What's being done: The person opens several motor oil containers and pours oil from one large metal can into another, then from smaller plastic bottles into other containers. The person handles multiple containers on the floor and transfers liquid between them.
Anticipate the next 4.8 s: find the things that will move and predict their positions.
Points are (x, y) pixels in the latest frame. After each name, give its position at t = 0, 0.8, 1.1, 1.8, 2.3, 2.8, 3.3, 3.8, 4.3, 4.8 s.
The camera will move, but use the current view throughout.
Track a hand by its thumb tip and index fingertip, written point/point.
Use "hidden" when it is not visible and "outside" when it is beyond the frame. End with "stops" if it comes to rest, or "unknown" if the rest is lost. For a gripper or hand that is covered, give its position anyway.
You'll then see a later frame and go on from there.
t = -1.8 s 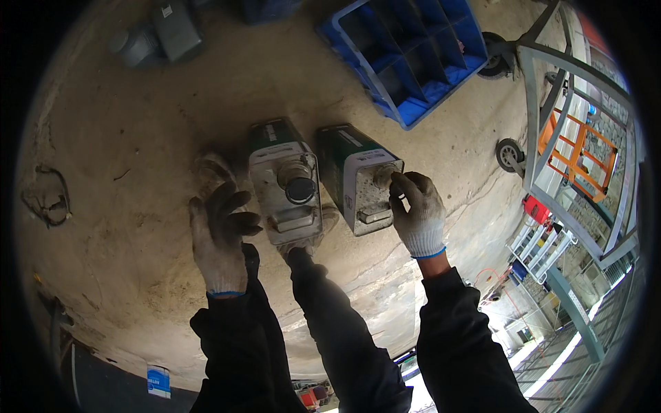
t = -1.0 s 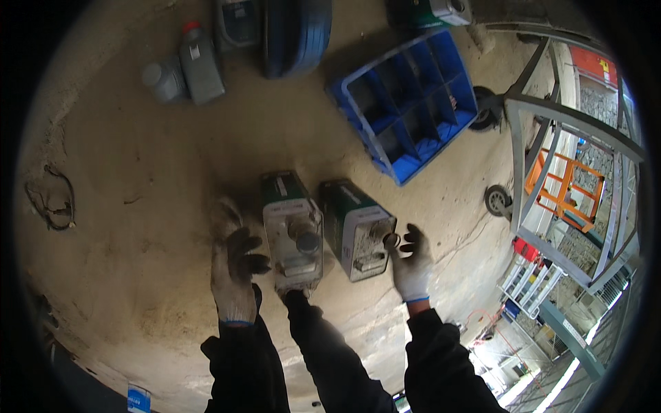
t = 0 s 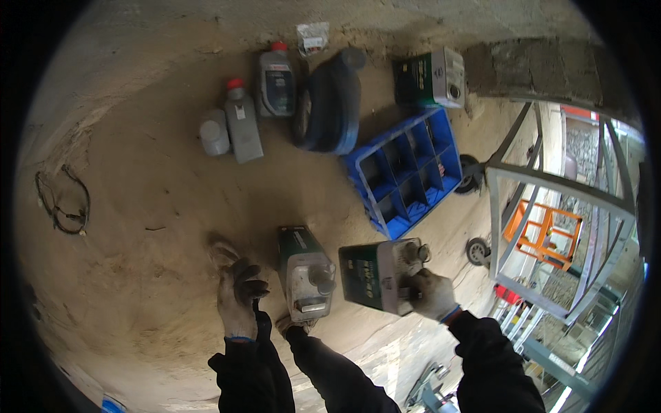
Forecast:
dirty green and white metal oil can: (380, 275) (388, 69) (388, 61) (388, 61) (388, 61) (388, 61) (383, 62) (447, 83) (266, 254) (190, 281)
shiny-topped green and white metal oil can: (429, 78) (429, 78) (438, 85) (496, 127) (441, 210) (378, 230) (272, 251) (221, 306) (261, 294) (263, 294)
round dark can cap: (454, 91) hidden hidden hidden hidden hidden (305, 265) (224, 311) (258, 283) (270, 284)
round grimy translucent can cap: (423, 253) (413, 36) (411, 28) (411, 28) (411, 28) (411, 28) (407, 29) (493, 36) (207, 217) (159, 301)
left hand: (218, 268)/(242, 260) (266, 308)/(276, 296) (293, 325)/(296, 314) (299, 324)/(297, 320) (302, 295)/(296, 286) (395, 271)/(370, 246) (272, 295)/(257, 295) (233, 336)/(235, 334) (270, 314)/(271, 307) (287, 319)/(284, 311)
right hand: (408, 291)/(408, 284) (411, 81)/(405, 68) (443, 75)/(456, 58) (519, 154)/(531, 117) (470, 242)/(485, 191) (419, 262)/(406, 220) (398, 82)/(404, 54) (473, 102)/(476, 82) (340, 245)/(314, 234) (216, 295)/(203, 280)

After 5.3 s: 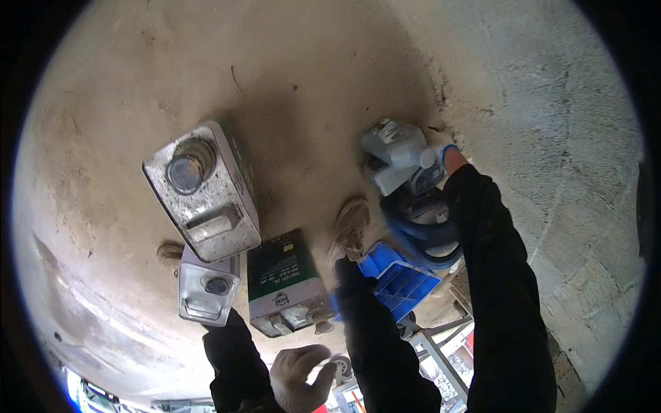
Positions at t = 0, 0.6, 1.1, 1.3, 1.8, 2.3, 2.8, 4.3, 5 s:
grey plastic oil bottle with red cap: (398, 173) (431, 82) (417, 78) (417, 78) (417, 78) (417, 78) (417, 78) (426, 80) (425, 61)
grey plastic oil bottle with red cap: (427, 179) (427, 179) (437, 168) (428, 174) (441, 143) (439, 144) (486, 143) (314, 41) (314, 41)
left hand: (329, 365)/(324, 347) (340, 322)/(338, 315) (319, 315)/(318, 308) (315, 320)/(314, 311) (312, 306)/(311, 299) (303, 306)/(301, 298) (291, 301)/(289, 293) (296, 305)/(293, 296) (296, 306)/(294, 297)
right hand: (418, 126)/(424, 128) (447, 89)/(459, 70) (465, 129)/(468, 132) (454, 142)/(454, 146) (511, 167)/(512, 161) (450, 162)/(459, 134) (522, 184)/(533, 156) (451, 86)/(463, 71) (484, 71)/(484, 56)

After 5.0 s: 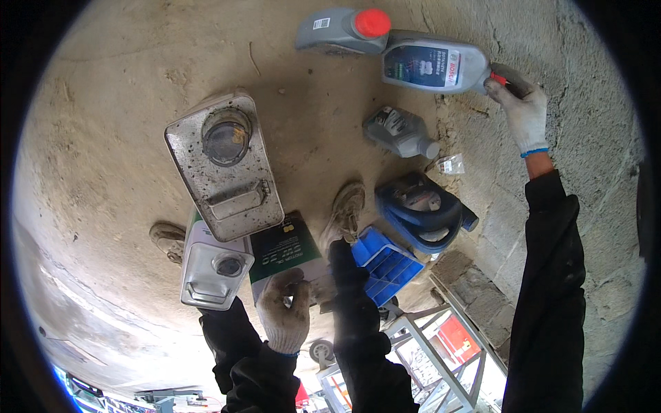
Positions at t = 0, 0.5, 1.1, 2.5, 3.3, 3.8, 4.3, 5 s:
shiny-topped green and white metal oil can: (215, 266) (215, 266) (215, 266) (217, 241) (218, 241) (218, 234) stops
grey plastic oil bottle with red cap: (439, 65) (439, 66) (416, 68) (410, 70) stops
round dark can cap: (229, 266) (229, 266) (229, 266) (239, 268) (225, 274) (248, 265) (248, 264) (253, 269)
left hand: (303, 286)/(300, 277) (302, 283)/(298, 275) (270, 298)/(268, 291) (251, 277)/(222, 271) (250, 282)/(219, 278) (251, 264)/(211, 241) (246, 256)/(215, 234) (260, 258)/(209, 228)
right hand: (490, 82)/(491, 68) (482, 80)/(489, 67) (438, 84)/(456, 75) (257, 284)/(254, 271) (242, 294)/(241, 282) (249, 276)/(261, 264) (251, 276)/(265, 266) (269, 287)/(273, 253)

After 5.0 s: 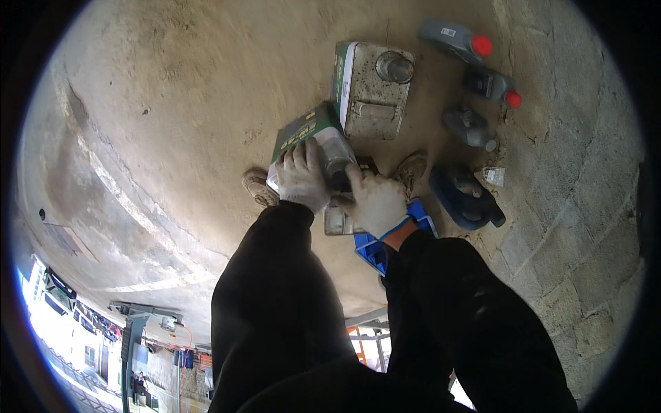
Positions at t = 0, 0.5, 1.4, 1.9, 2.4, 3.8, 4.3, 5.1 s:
shiny-topped green and white metal oil can: (311, 146) (310, 143) (316, 154) (316, 154) (297, 161) (427, 287) (460, 217) (325, 289)
round dark can cap: (340, 178) (336, 166) (331, 215) (298, 223) (294, 186) hidden hidden hidden
left hand: (335, 180)/(305, 138) (334, 172)/(313, 128) (304, 204)/(303, 178) (291, 188)/(290, 168) (282, 189)/(291, 179) (412, 372)/(429, 364) (473, 216)/(466, 190) (360, 367)/(334, 346)
right hand: (340, 202)/(357, 173) (349, 193)/(334, 172) (339, 228)/(333, 201) (300, 249)/(318, 216) (327, 280)/(334, 266) (432, 306)/(509, 269) (451, 267)/(494, 224) (356, 306)/(405, 254)

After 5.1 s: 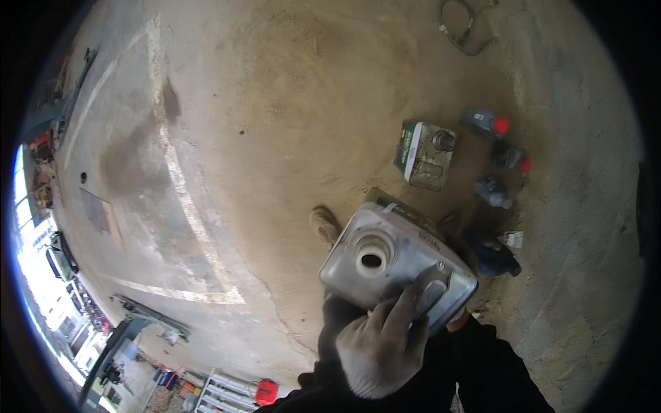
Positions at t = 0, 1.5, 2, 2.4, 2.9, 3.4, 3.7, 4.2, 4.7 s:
dirty green and white metal oil can: (426, 154) (426, 154) (426, 154) (426, 154) (426, 154) (417, 154) (431, 184) (428, 220) (416, 196)
shiny-topped green and white metal oil can: (398, 263) (341, 187) stops
round grimy translucent can cap: (444, 140) (441, 135) (424, 196) (379, 268) (417, 184) hidden hidden hidden hidden
left hand: (420, 318)/(412, 282) (337, 208)/(342, 196) (365, 244)/(369, 234) (374, 268)/(382, 260) (420, 193)/(414, 164) (426, 185)/(408, 177) (450, 228)/(434, 212) (438, 277)/(422, 238) (390, 233)/(382, 214)
right hand: (405, 304)/(446, 257) (438, 139)/(447, 125) (426, 209)/(428, 183) (378, 279)/(381, 247) (406, 291)/(409, 283) (418, 268)/(417, 261) (458, 210)/(447, 209) (472, 207)/(455, 205) (475, 201)/(454, 199)

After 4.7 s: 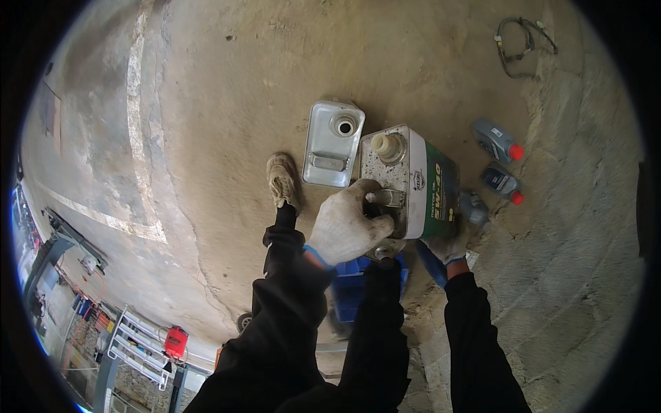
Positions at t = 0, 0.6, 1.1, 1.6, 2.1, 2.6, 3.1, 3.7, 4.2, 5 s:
dirty green and white metal oil can: (410, 183) (412, 182) (412, 183) (417, 183) (420, 182) (422, 181) (424, 181) (427, 181) stops
left hand: (387, 219)/(378, 191) (380, 215)/(372, 188) (381, 211)/(372, 186) (381, 209)/(373, 185) (382, 207)/(373, 180) (383, 205)/(374, 180) (383, 205)/(377, 183) (386, 205)/(379, 183) stops
right hand: (459, 211)/(438, 200) (467, 211)/(443, 201) (469, 212)/(445, 202) (478, 212)/(451, 202) (481, 209)/(453, 201) (485, 209)/(458, 200) (490, 209)/(462, 201) (493, 208)/(464, 199) (495, 208)/(466, 201) (498, 210)/(471, 201)

